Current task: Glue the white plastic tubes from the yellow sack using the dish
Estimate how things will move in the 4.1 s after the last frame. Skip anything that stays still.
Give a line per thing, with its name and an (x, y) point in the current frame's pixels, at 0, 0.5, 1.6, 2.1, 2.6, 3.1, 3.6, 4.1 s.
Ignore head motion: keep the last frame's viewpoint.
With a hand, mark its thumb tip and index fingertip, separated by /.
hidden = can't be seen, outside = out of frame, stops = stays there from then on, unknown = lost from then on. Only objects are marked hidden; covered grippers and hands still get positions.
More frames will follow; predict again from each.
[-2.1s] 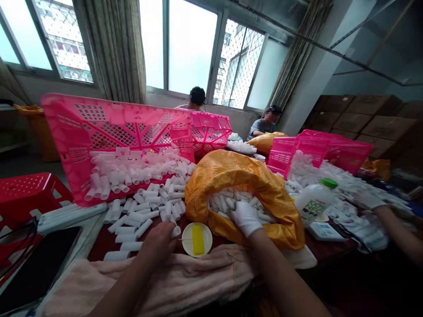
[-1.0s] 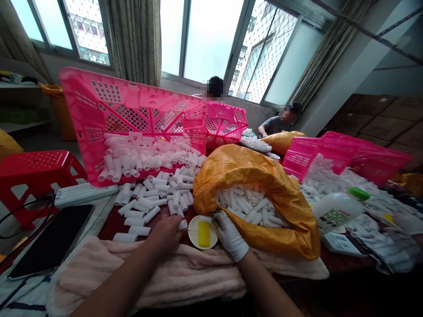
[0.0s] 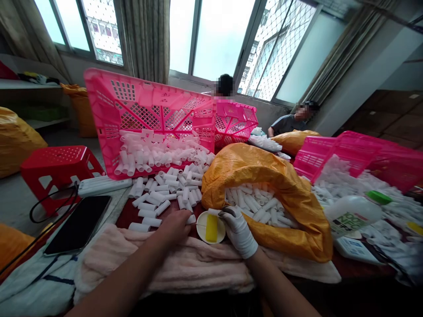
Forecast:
short white plastic tube: (191, 219) (207, 234) hidden hidden hidden hidden hidden hidden
slim white plastic tube: (215, 212) (221, 232) hidden hidden hidden hidden hidden hidden
short white plastic tube: (139, 227) (139, 227) (155, 223) (172, 217) (186, 211) (192, 219) stops
left hand: (192, 223)/(191, 222) (207, 237)/(203, 238) (148, 240)/(160, 234) unknown
right hand: (224, 218)/(219, 215) (220, 232)/(216, 229) unknown

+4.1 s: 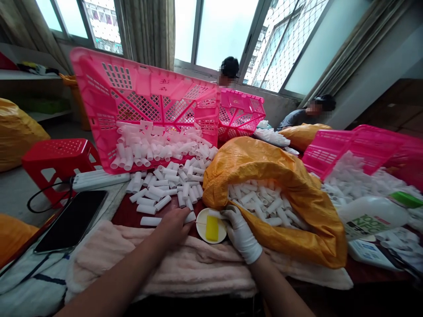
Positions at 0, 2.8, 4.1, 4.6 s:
right hand: (223, 219)/(218, 213) (248, 185)/(250, 184) (221, 218)/(214, 212) (222, 216)/(217, 212)

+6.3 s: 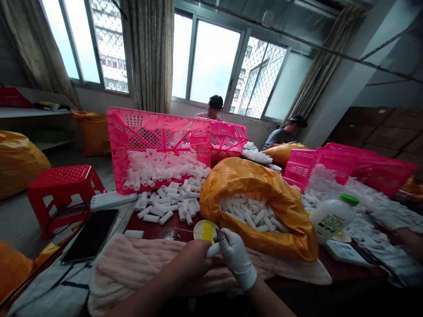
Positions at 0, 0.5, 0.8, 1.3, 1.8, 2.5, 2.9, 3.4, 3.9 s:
short white plastic tube: (134, 234) (139, 234) (161, 229) (192, 222) (190, 226) (190, 227) (190, 228) (191, 225) (192, 225)
left hand: (218, 258)/(211, 257) (139, 238)/(145, 232) unknown

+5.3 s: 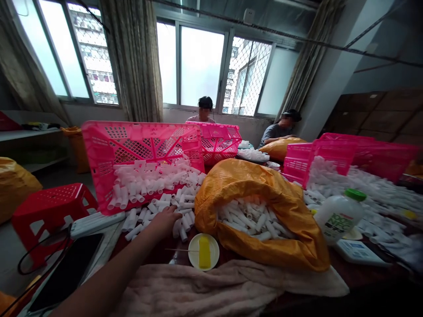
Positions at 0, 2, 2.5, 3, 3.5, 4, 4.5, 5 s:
short white plastic tube: hidden outside outside (183, 239) (185, 244) stops
left hand: (170, 223)/(181, 218) outside/(276, 312) outside (184, 244)/(184, 242) (185, 250)/(183, 251) stops

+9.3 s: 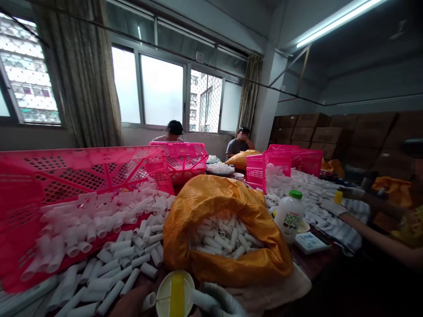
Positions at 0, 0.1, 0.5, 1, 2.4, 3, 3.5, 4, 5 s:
short white plastic tube: hidden (150, 299) (152, 297) (150, 301) (153, 303) (151, 304) (155, 302) (158, 294) hidden
slim white plastic tube: hidden (186, 283) (193, 254) (189, 261) (179, 274) (177, 277) (181, 276) (176, 282) hidden

